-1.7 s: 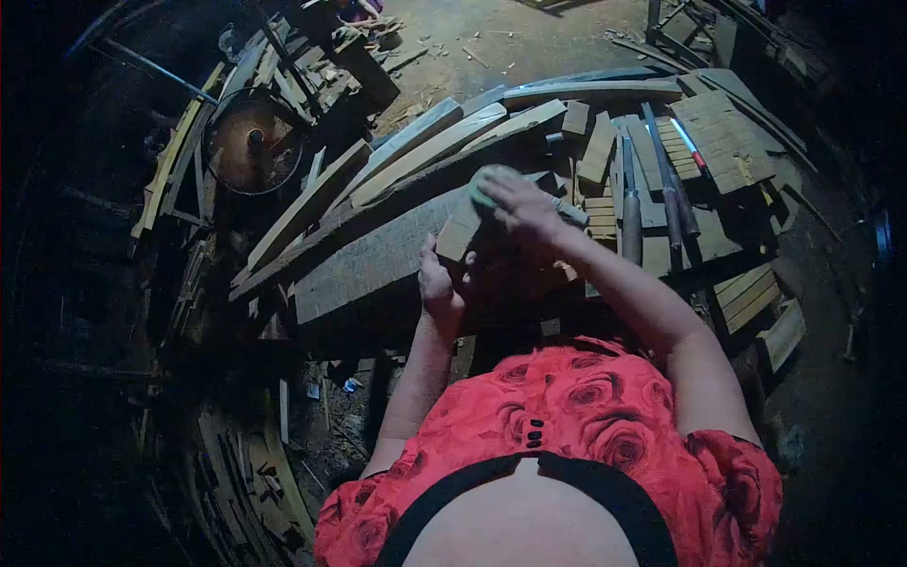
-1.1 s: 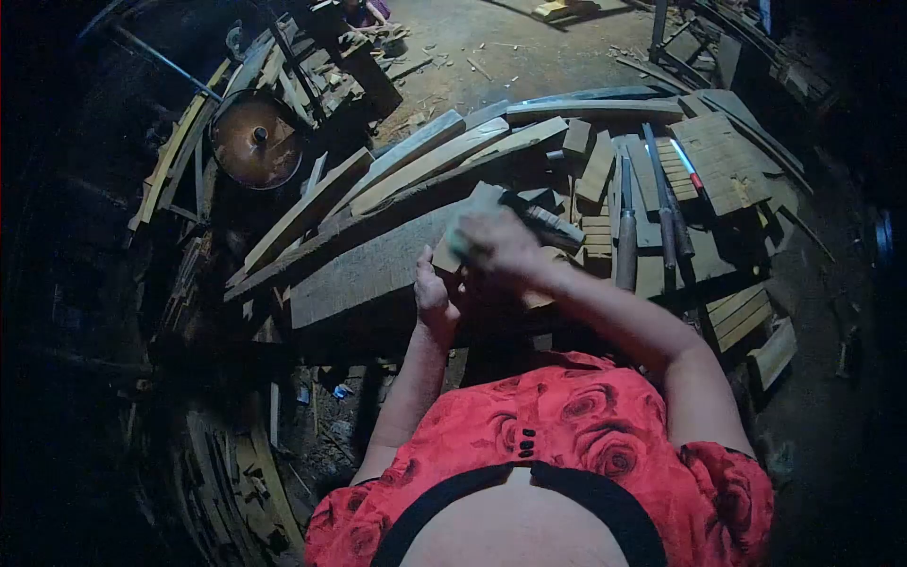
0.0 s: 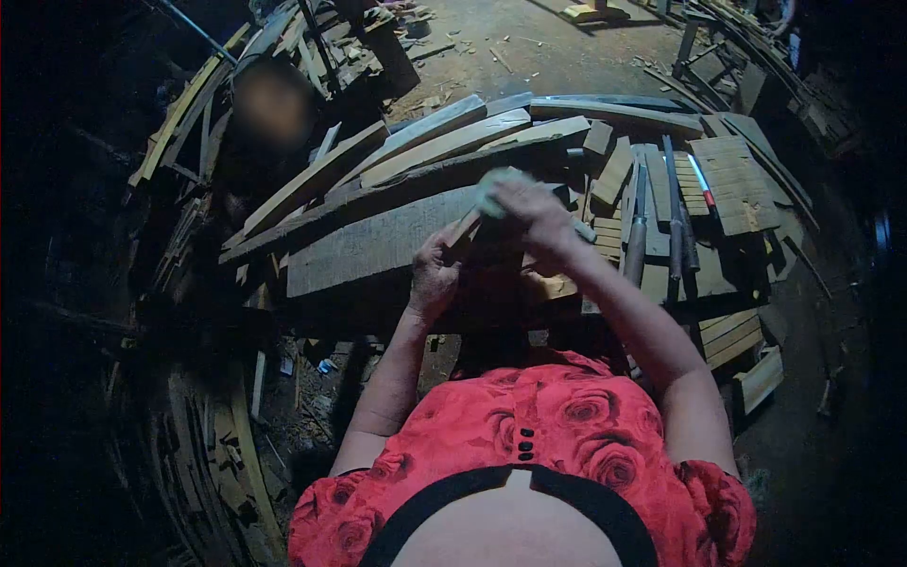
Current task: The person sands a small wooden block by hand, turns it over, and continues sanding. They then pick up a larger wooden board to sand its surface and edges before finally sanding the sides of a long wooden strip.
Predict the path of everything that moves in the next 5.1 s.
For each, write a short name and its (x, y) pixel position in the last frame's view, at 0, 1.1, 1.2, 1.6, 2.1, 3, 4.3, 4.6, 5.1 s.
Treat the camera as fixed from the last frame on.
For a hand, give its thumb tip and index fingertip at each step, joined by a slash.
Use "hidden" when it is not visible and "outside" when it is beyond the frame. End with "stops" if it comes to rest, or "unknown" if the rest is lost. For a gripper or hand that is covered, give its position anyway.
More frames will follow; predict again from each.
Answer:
round green-backed sanding disc: (499, 193) (511, 210) (483, 210) (492, 185) (470, 209) (704, 255) (702, 254) (713, 251) (709, 223)
small flat wooden block: (471, 223) (460, 210) (463, 211) (459, 216) (461, 214) (474, 123) (493, 143) stops
small flat wooden block: (612, 172) (612, 172) (612, 172) (612, 172) (612, 172) (612, 172) (629, 159) (555, 193) (474, 213)
left hand: (465, 252)/(464, 229) (454, 252)/(432, 222) (461, 251)/(438, 224) (459, 252)/(441, 225) (459, 255)/(442, 228) (441, 119)/(444, 123) (627, 176)/(617, 178) (533, 191)/(552, 205) (440, 216)/(471, 217)
right hand: (510, 229)/(490, 193) (507, 232)/(499, 199) (485, 235)/(474, 202) (486, 200)/(478, 175) (478, 239)/(458, 207) (728, 256)/(718, 250) (721, 262)/(711, 252) (732, 259)/(718, 247) (718, 227)/(716, 219)

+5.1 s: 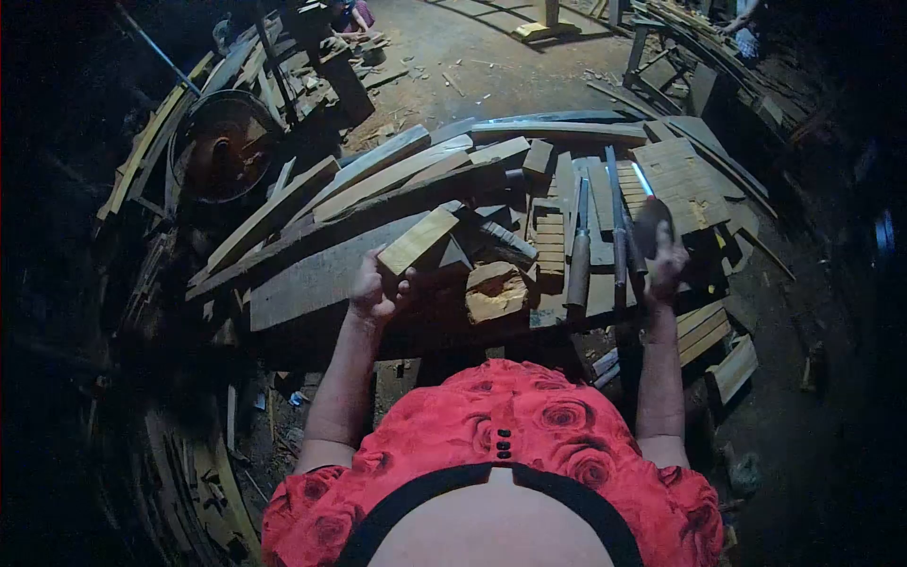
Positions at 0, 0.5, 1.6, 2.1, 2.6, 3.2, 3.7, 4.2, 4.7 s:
round green-backed sanding disc: (652, 227) (395, 274) (420, 246) (402, 270) (402, 270) (436, 223) (434, 212) (428, 216) (450, 197)
small flat wooden block: (418, 241) (419, 240) (415, 247) (420, 242) (418, 240) (410, 249) (401, 241) (399, 248) (411, 239)
left hand: (384, 247)/(413, 245) (379, 253)/(409, 248) (384, 255)/(409, 248) (380, 258)/(407, 248) (381, 259)/(408, 250) (374, 260)/(402, 254) (395, 258)/(402, 255) (394, 264)/(398, 247) (398, 275)/(398, 248)
right hand: (661, 230)/(659, 222) (410, 308)/(387, 277) (416, 266)/(408, 241) (411, 299)/(393, 273) (413, 291)/(400, 269) (430, 245)/(426, 221) (432, 233)/(422, 208) (435, 256)/(414, 222) (447, 220)/(439, 191)

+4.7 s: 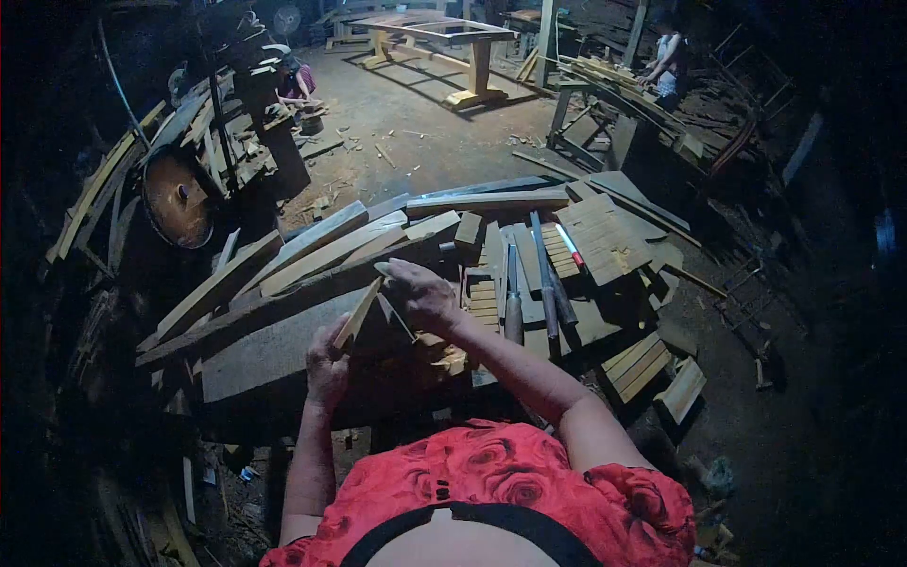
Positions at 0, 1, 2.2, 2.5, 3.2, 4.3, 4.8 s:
round green-backed sanding disc: (393, 272) (366, 305) (585, 299) (578, 297) stops
small flat wooden block: (359, 312) (350, 324) (370, 231) stops
thick short wooden block: (468, 228) (468, 228) (468, 228) (468, 228) (468, 228) (472, 226) (500, 235)
left hand: (348, 347)/(346, 321) (347, 352)/(331, 330) (355, 245)/(338, 235) (408, 258)/(406, 251) (614, 485)/(653, 450) (488, 247)/(464, 235) (502, 257)/(485, 235)
right hand: (391, 294)/(382, 267) (363, 324)/(358, 302) (606, 291)/(596, 289) (596, 291)/(587, 292) (591, 293)/(582, 297) (592, 295)/(590, 296) (590, 296)/(589, 302)

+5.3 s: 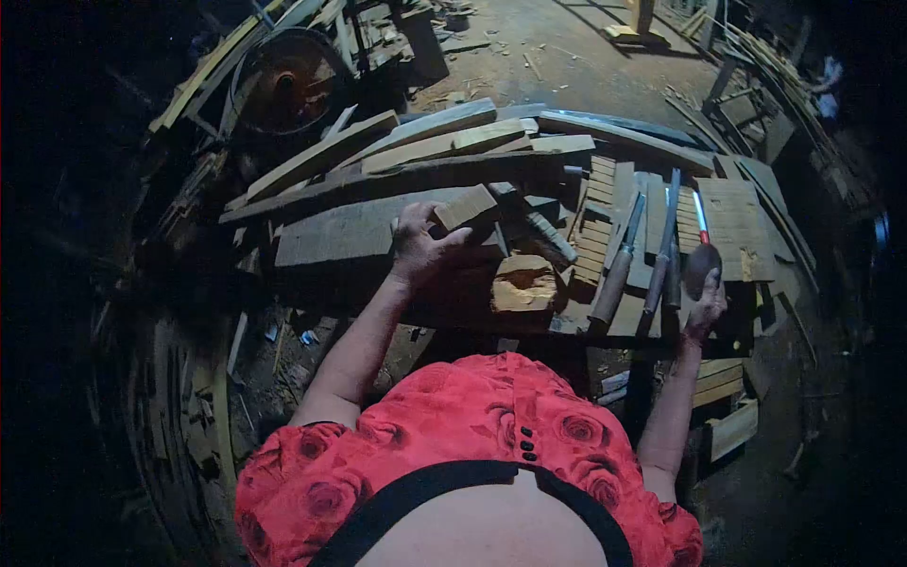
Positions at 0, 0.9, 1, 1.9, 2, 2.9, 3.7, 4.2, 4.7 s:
round green-backed sanding disc: (701, 271) (452, 212) (441, 238) (466, 200) (452, 222) (459, 206) (460, 198) (501, 191) (511, 193)
thick short wooden block: (465, 210) (444, 219) (451, 210) (442, 216) (445, 210) (450, 217) (444, 217) (451, 213) (456, 212)
left hand: (464, 231)/(444, 212) (428, 244)/(423, 220) (431, 242)/(421, 221) (428, 241)/(424, 219) (429, 239)/(422, 219) (433, 247)/(424, 221) (437, 245)/(427, 220) (458, 247)/(424, 217) (449, 253)/(440, 214)
right hand: (715, 268)/(711, 263) (453, 246)/(440, 207) (447, 269)/(427, 237) (457, 228)/(450, 194) (452, 251)/(441, 219) (450, 230)/(445, 199) (444, 217)/(445, 189) (506, 181)/(496, 184) (512, 195)/(508, 182)

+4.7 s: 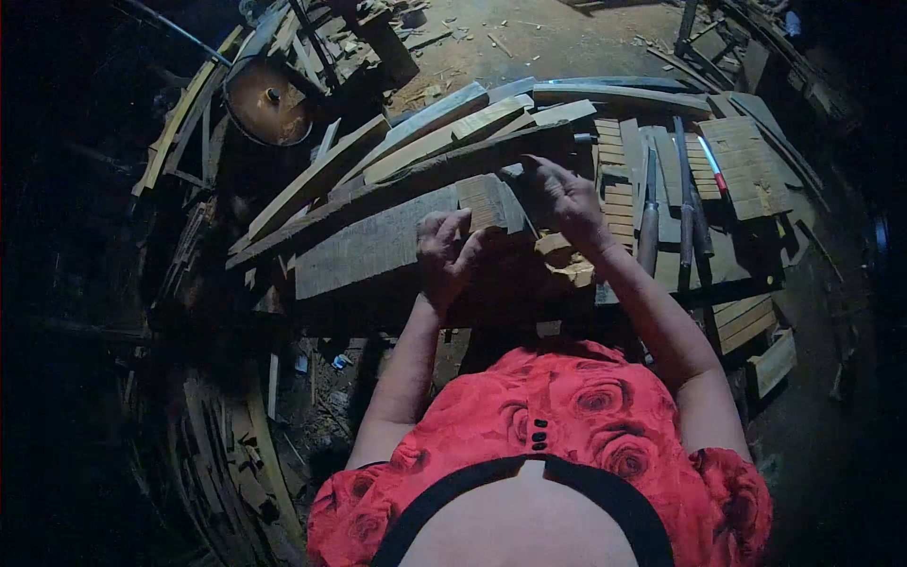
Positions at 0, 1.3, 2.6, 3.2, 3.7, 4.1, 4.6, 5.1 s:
round green-backed sanding disc: (536, 173) (504, 233) (443, 239) (491, 204) (459, 231) (462, 240) (483, 206) (468, 241)
thick short wooden block: (482, 204) (486, 206) (478, 217) (470, 217) (477, 215) (479, 213) (469, 219) (478, 213)
left hand: (482, 248)/(465, 209) (482, 233)/(463, 176) (473, 251)/(455, 224) (482, 240)/(460, 219) (482, 249)/(457, 224) stops
right hand: (539, 174)/(529, 163) (503, 255)/(491, 222) (442, 268)/(433, 242) (480, 209)/(478, 194) (452, 249)/(449, 225) (457, 259)/(453, 235) (458, 224)/(459, 204) (459, 261)/(456, 237)

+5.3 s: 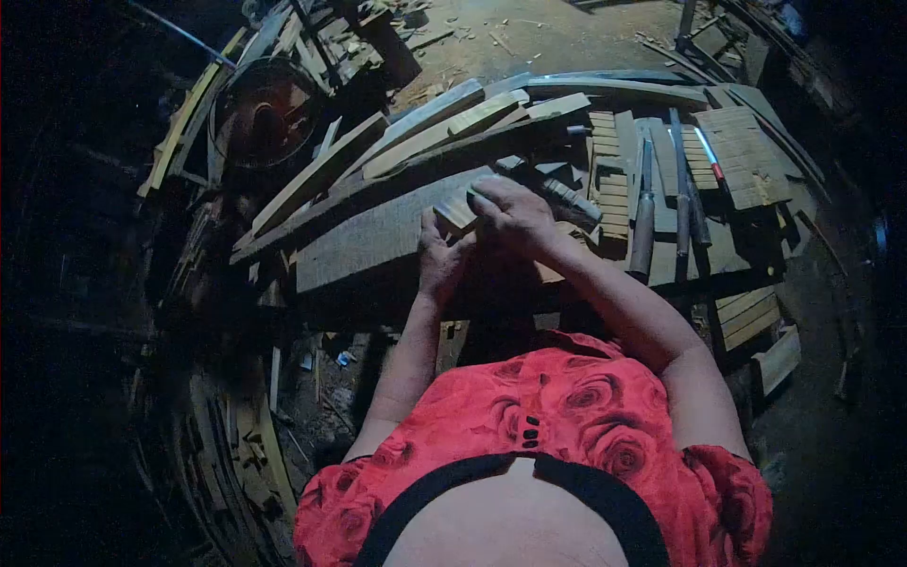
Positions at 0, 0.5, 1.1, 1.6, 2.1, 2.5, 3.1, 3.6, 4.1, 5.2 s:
round green-backed sanding disc: (490, 197) (602, 172) (713, 214) (713, 215) (712, 215) (709, 212) (714, 214) (711, 214) (711, 216) (710, 230)
thick short wooden block: (465, 208) (471, 208) (583, 128) (600, 134) stops
rough chipped wood chunk: (558, 251) (558, 251) (558, 251) (558, 251) (558, 251) (558, 251) (558, 251) (561, 252) (577, 254) (612, 166)
left hand: (473, 227)/(456, 213) (482, 229)/(460, 208) (595, 136)/(567, 102) (798, 268)/(827, 231) unknown
right hand: (473, 204)/(474, 193) (611, 180)/(607, 177) (726, 212)/(723, 216) (719, 215)/(721, 210) (710, 211)/(713, 208) (713, 213)/(716, 210) (728, 222)/(734, 220) (722, 213)/(723, 215) (723, 214)/(722, 217) (718, 224)/(718, 224)

